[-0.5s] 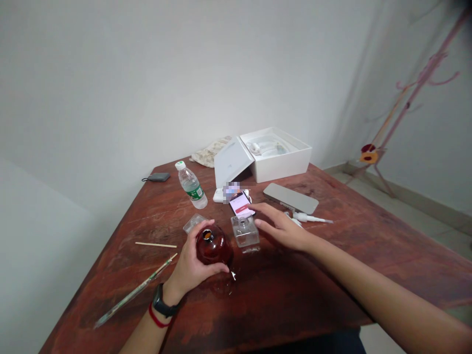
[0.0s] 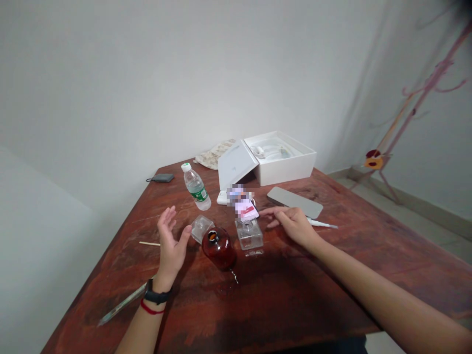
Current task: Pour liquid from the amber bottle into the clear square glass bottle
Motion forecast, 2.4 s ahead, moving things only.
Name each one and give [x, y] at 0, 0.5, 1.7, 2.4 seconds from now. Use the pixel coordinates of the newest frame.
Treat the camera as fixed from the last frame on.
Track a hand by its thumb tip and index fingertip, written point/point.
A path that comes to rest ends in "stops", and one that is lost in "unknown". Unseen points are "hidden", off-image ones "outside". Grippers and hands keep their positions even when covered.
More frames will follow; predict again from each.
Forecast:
clear square cap: [201, 228] [201, 228] [198, 220] [242, 191]
left hand: [189, 228]/[171, 208] [202, 233]/[189, 212] [197, 228]/[179, 206] [244, 205]/[237, 171]
right hand: [267, 210]/[265, 227] [265, 207]/[265, 222] [269, 202]/[266, 218] [268, 226]/[261, 206]

